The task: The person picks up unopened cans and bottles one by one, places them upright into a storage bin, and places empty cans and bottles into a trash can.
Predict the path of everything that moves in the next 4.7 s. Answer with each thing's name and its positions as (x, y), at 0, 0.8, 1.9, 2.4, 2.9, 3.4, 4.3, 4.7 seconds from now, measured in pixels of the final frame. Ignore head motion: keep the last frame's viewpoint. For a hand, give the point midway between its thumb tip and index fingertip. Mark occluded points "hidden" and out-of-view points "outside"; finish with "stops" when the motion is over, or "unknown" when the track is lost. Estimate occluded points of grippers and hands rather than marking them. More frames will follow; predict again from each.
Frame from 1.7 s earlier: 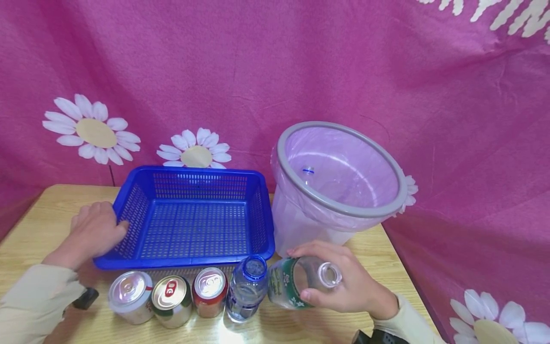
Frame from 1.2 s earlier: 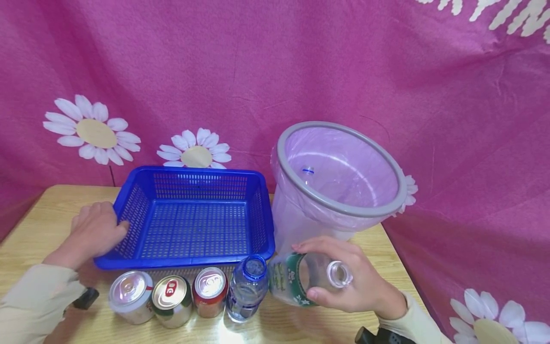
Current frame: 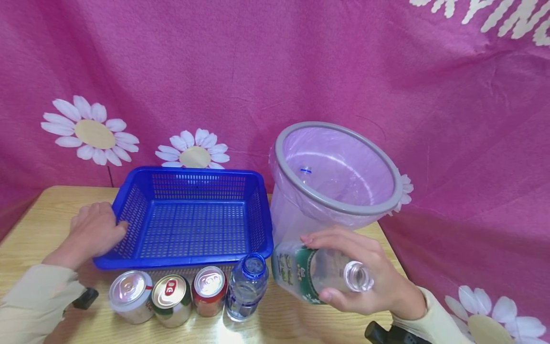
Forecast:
clear bottle with green label: (312, 273) (322, 267) (329, 260) (334, 253) (343, 248) (348, 241) (364, 224) (372, 207)
right hand: (316, 264) (327, 262) (342, 251) (349, 245) (365, 242) (370, 236) (391, 223) (394, 201)

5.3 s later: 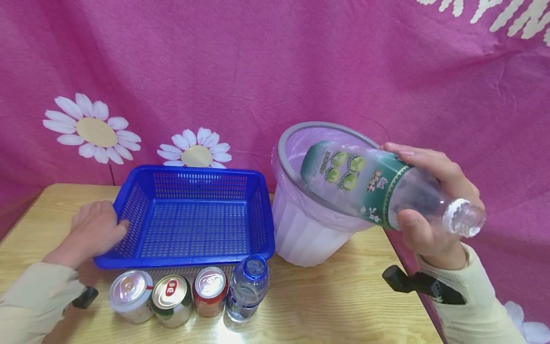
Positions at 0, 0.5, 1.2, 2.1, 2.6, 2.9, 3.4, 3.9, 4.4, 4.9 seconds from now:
clear bottle with green label: (382, 188) hidden (366, 161) (353, 163) (348, 167) (345, 170) (345, 172) (333, 192) stops
right hand: (399, 182) (393, 164) (382, 152) (364, 153) (358, 157) (353, 157) (349, 157) (350, 154) (353, 153) (357, 152)

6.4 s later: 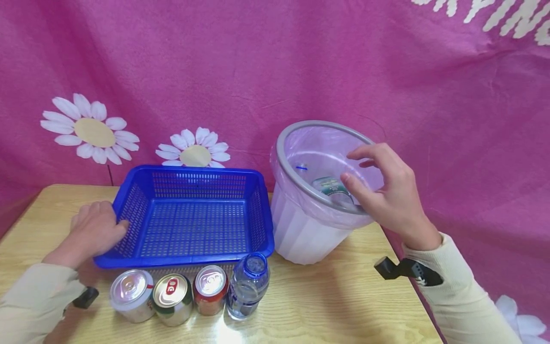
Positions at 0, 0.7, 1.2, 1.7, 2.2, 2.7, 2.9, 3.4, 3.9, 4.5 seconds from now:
right hand: (348, 168) (338, 189) (332, 204) (329, 221) (308, 236) (292, 238) (285, 240) (265, 253) (253, 258) (247, 266)

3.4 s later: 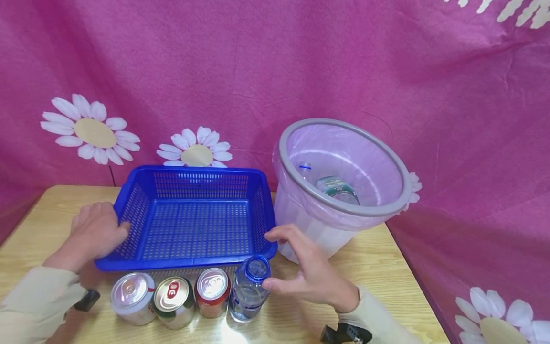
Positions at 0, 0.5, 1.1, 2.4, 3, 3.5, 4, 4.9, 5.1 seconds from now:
right hand: (268, 256) (256, 260) (249, 269) (244, 276) (246, 276) stops

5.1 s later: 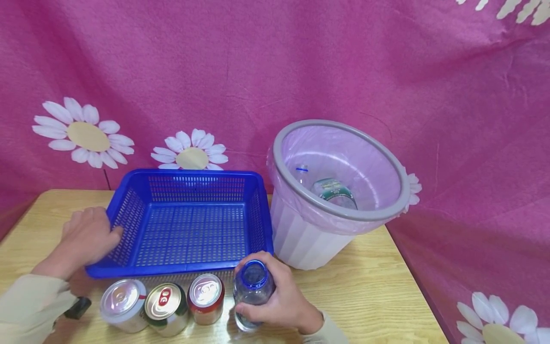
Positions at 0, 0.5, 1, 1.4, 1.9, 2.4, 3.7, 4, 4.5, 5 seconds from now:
clear bottle with blue neck ring: (253, 294) (259, 292) (266, 291) (276, 286) (287, 282) (298, 280) (347, 269) (353, 270) (367, 264) (380, 260)
right hand: (243, 281) (250, 279) (257, 280) (264, 278) (275, 275) (285, 273) (333, 257) (338, 257) (351, 250) (362, 246)

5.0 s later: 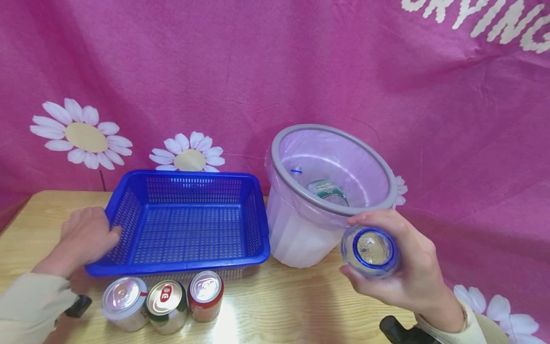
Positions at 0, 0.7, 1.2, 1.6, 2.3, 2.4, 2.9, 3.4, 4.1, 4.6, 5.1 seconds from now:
clear bottle with blue neck ring: (370, 250) (380, 243) (380, 233) (382, 225) (381, 219) (380, 218) (380, 202) (377, 190) (369, 180) (363, 175) (352, 173)
right hand: (353, 238) (360, 230) (362, 219) (364, 212) (364, 204) (363, 203) (366, 198) (363, 187) (366, 173) (355, 168) (348, 167)

